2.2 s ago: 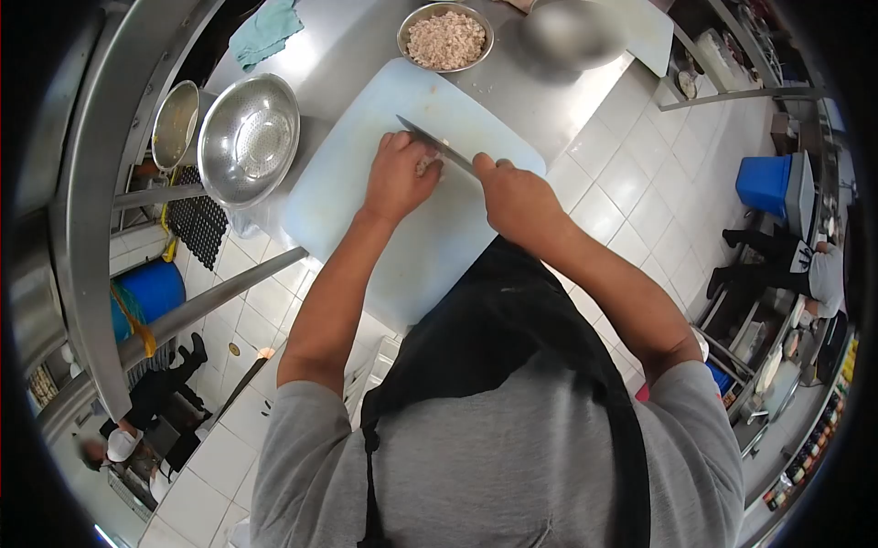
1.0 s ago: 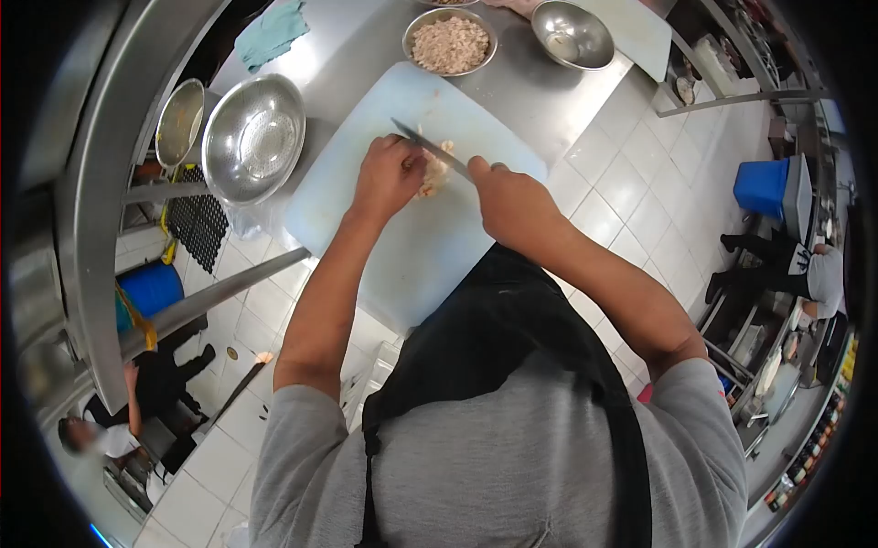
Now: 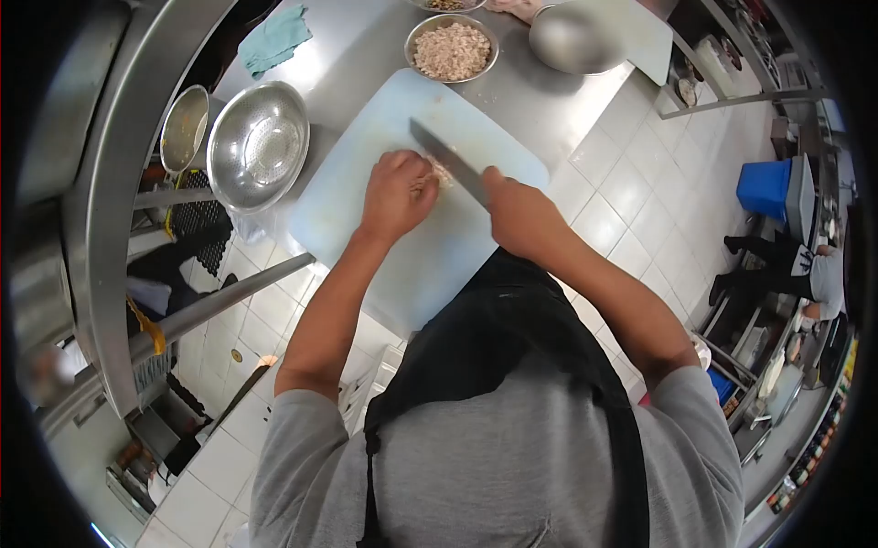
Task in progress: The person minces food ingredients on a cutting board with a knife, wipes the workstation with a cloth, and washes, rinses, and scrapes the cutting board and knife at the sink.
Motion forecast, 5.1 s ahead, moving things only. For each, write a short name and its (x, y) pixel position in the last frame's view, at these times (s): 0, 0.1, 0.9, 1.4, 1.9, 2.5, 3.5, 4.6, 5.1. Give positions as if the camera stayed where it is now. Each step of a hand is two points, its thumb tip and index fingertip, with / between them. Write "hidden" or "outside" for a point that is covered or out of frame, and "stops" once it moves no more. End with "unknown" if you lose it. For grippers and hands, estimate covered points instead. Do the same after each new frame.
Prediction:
steel cleaver: (457, 164) (471, 164) (453, 160) (444, 163) (436, 164) (442, 175) (433, 174) (427, 182) (433, 178)
left hand: (426, 180)/(426, 168) (413, 162)/(417, 152) (410, 156)/(406, 155) (419, 172)/(414, 159) (426, 182)/(418, 169) (429, 194)/(423, 179) (427, 194)/(423, 184) (422, 196)/(418, 188) (392, 181)/(395, 174)
right hand: (498, 204)/(498, 188) (503, 208)/(507, 192) (501, 202)/(497, 187) (490, 199)/(488, 186) (486, 202)/(482, 188) (482, 216)/(480, 202) (481, 214)/(479, 204) (470, 220)/(467, 207) (479, 216)/(478, 200)

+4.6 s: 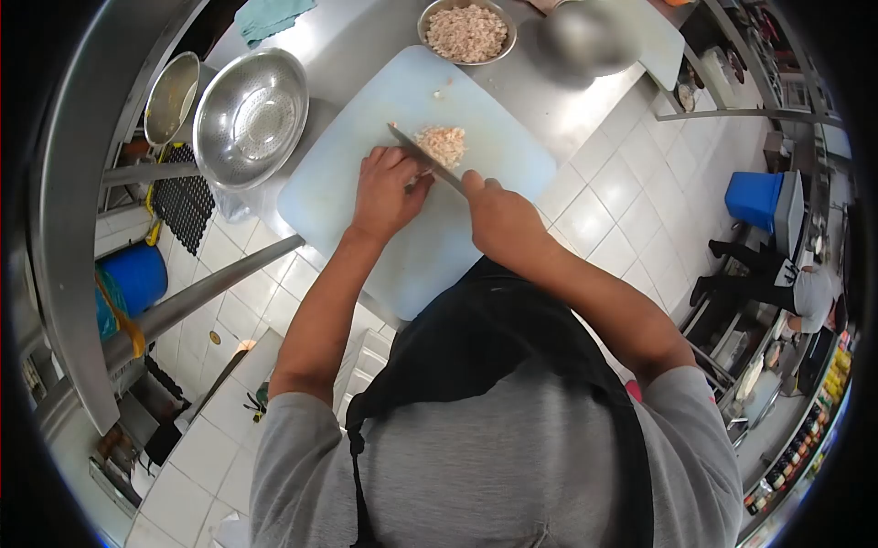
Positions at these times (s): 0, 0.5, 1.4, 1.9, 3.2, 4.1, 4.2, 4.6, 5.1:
steel cleaver: (435, 166) (441, 162) (436, 157) (428, 159) (445, 154) (441, 151) (445, 151) (436, 158) (439, 149)
left hand: (426, 181)/(423, 172) (395, 162)/(399, 155) (422, 169)/(421, 164) (409, 172)/(408, 163) (424, 174)/(425, 165) (427, 166)/(425, 155) (423, 167)/(421, 157) (420, 167)/(420, 163) (393, 159)/(394, 143)
right hand: (478, 209)/(475, 195) (486, 205)/(486, 188) (494, 201)/(488, 184) (492, 203)/(484, 187) (504, 196)/(496, 178) (503, 192)/(495, 176) (506, 199)/(497, 182) (489, 201)/(485, 189) (487, 194)/(482, 177)

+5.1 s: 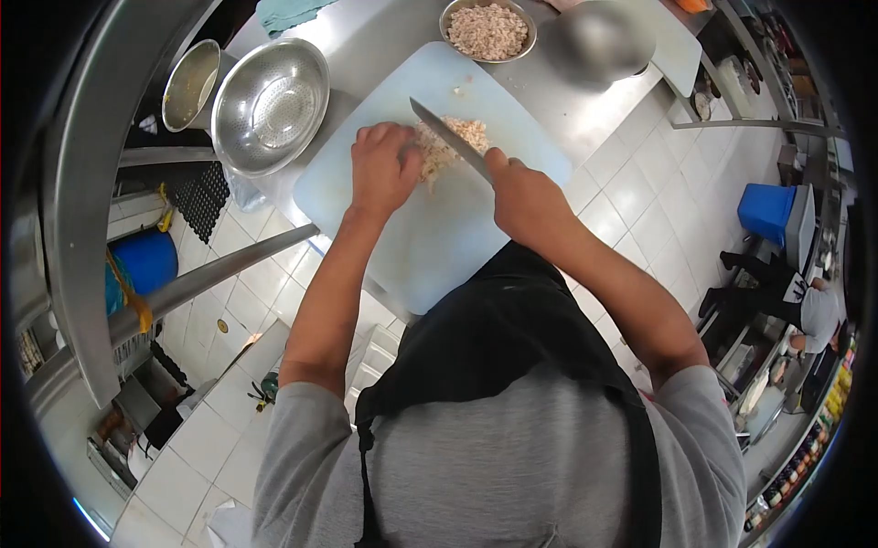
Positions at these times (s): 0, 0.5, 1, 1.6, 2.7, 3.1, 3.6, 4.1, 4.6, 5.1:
steel cleaver: (458, 144) (446, 155) (447, 153) (442, 164) (433, 168) (434, 172) (427, 177) (423, 183) (423, 189) (476, 113)
pile of minced pale meat: (451, 145) (450, 144) (450, 142) (451, 140) (451, 144) (449, 145) (449, 144) (447, 146) (445, 148) (434, 151)
left hand: (412, 152)/(413, 136) (431, 182)/(429, 158) (434, 183)/(427, 162) (431, 185)/(432, 172) (417, 183)/(417, 175) (424, 187)/(419, 179) (409, 185)/(409, 181) (416, 198)/(411, 185) (410, 206)/(409, 194) (422, 205)/(377, 178)
right hand: (504, 191)/(500, 173) (501, 197)/(498, 183) (505, 198)/(501, 184) (500, 204)/(497, 194) (493, 205)/(486, 191) (493, 212)/(487, 198) (487, 213)/(480, 199) (479, 220)/(474, 206) (481, 225)/(470, 210) (532, 162)/(523, 143)

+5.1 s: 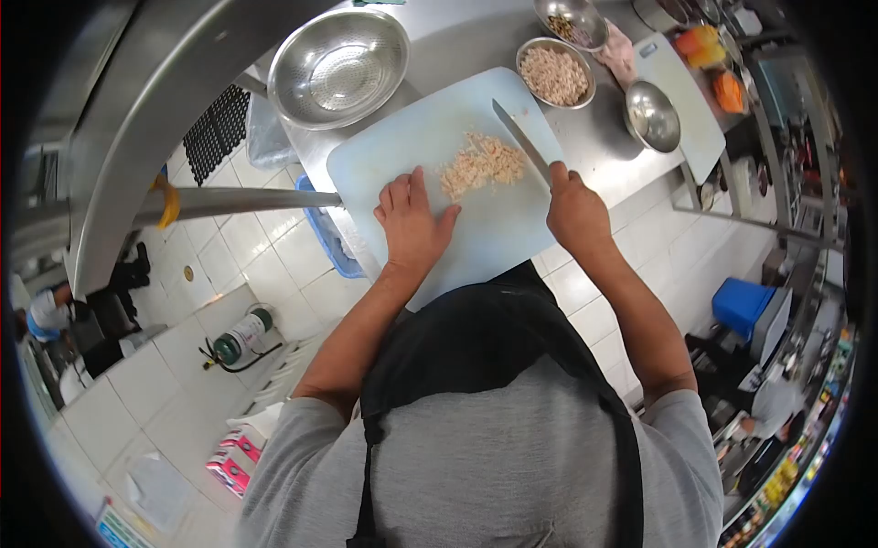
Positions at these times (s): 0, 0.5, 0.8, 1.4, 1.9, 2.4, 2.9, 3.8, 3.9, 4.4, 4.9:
steel cleaver: (527, 144) (531, 123) (533, 132) (489, 151) (483, 162) (486, 172) (491, 178) (501, 205) (498, 205) (500, 191) (492, 162)
pile of minced pale meat: (480, 164) (475, 172) (485, 175) (485, 169) (482, 169) (482, 170) (481, 169) (485, 178) (484, 177) (483, 175) (484, 184)
left hand: (451, 209)/(420, 171) (498, 193)/(447, 160) (473, 161)/(425, 146) (497, 180)/(469, 162) (496, 183)/(472, 174) (490, 191)/(477, 189) (499, 197)/(481, 189) (500, 221)/(488, 214) (505, 226)/(491, 220) (491, 230)/(463, 229) (493, 201)/(460, 194)
right hand: (561, 202)/(559, 182) (574, 172)/(568, 154) (583, 165)/(574, 149) (552, 142)/(537, 137) (543, 151)/(531, 147) (547, 161)/(531, 156) (551, 166)/(535, 161) (552, 189)/(538, 185) (553, 187)/(541, 183) (556, 177)/(544, 172) (548, 152)/(535, 146)

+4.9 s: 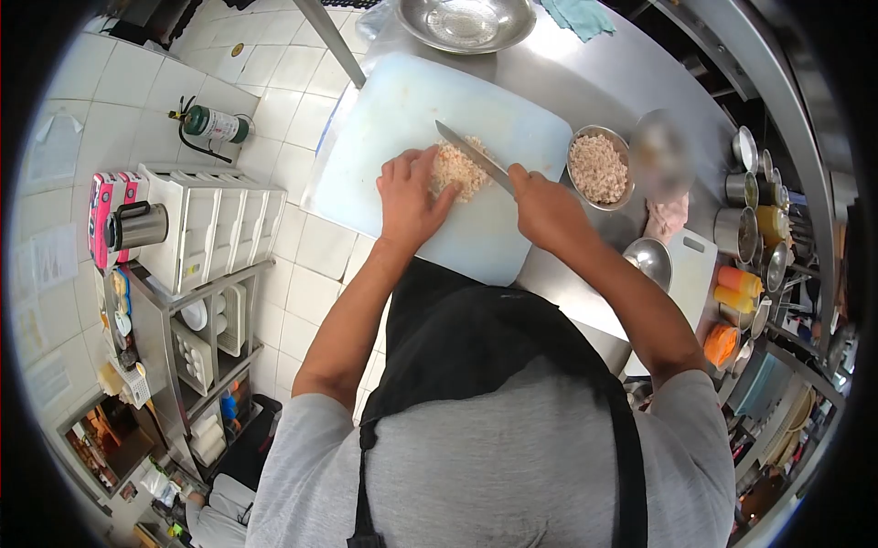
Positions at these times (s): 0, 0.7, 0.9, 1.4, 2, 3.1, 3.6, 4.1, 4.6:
steel cleaver: (481, 160) (472, 162) (479, 168) (486, 200) (516, 243) (567, 240) (511, 267) (477, 196) (387, 228)
pile of minced pale meat: (460, 170) (453, 173) (453, 173) (473, 154) (472, 170) hidden hidden hidden hidden
left hand: (452, 187)/(435, 155) (379, 186)/(369, 173) (367, 195)/(357, 182) (467, 221)/(476, 164) (466, 202)/(465, 130) (638, 175)/(639, 174) (601, 107)/(596, 112) (351, 151)/(358, 126) (392, 151)/(372, 113)
right hand: (530, 198)/(525, 184) (525, 192)/(517, 177) (524, 197)/(517, 183) (521, 224)/(512, 204) (521, 267)/(522, 262) (586, 262)/(578, 265) (526, 309)/(523, 304) (490, 216)/(494, 214) (389, 221)/(400, 218)

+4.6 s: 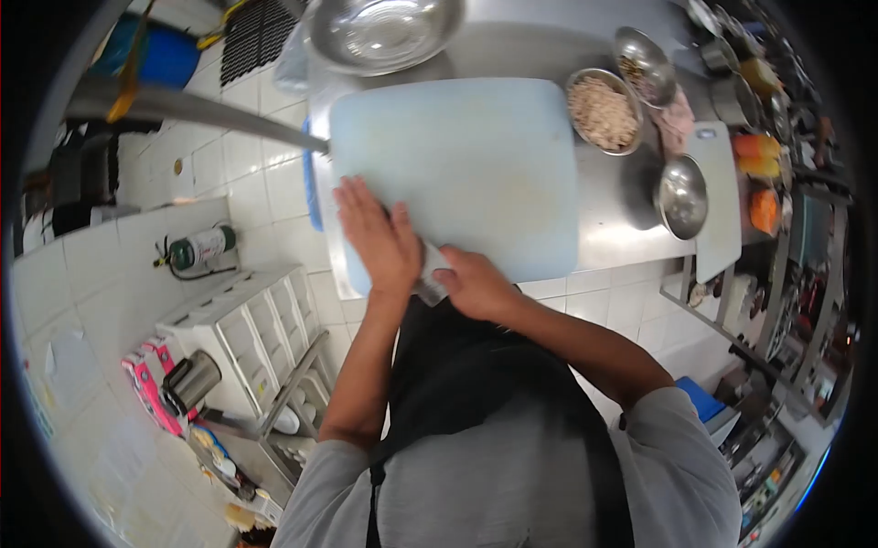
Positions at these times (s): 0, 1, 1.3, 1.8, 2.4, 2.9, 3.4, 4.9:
steel cleaver: (431, 271) (523, 196) (510, 194) stops
steel bowl of diced meat: (604, 111) (599, 112) (577, 67) (534, 7) stops
small empty steel bowl: (682, 197) (682, 197) (682, 197) (682, 197) (664, 211) (480, 328) (535, 308) (570, 303)
pink cloth: (674, 121) (674, 121) (674, 121) (674, 121) (661, 126) (638, 130) (589, 146) (592, 320)
left hand: (402, 207)/(358, 180) (570, 86)/(559, 87) (540, 50)/(534, 55) (547, 105)/(539, 102) (633, 198)/(627, 199) (419, 353)/(423, 344) (503, 321)/(499, 320) (542, 316)/(536, 312)
right hand: (437, 273)/(444, 262) (588, 261)/(586, 237) (629, 250)/(632, 230) (697, 200)/(704, 185) (669, 142)/(667, 122) (645, 134)/(661, 123) (599, 160)/(584, 143) (608, 324)/(602, 310)

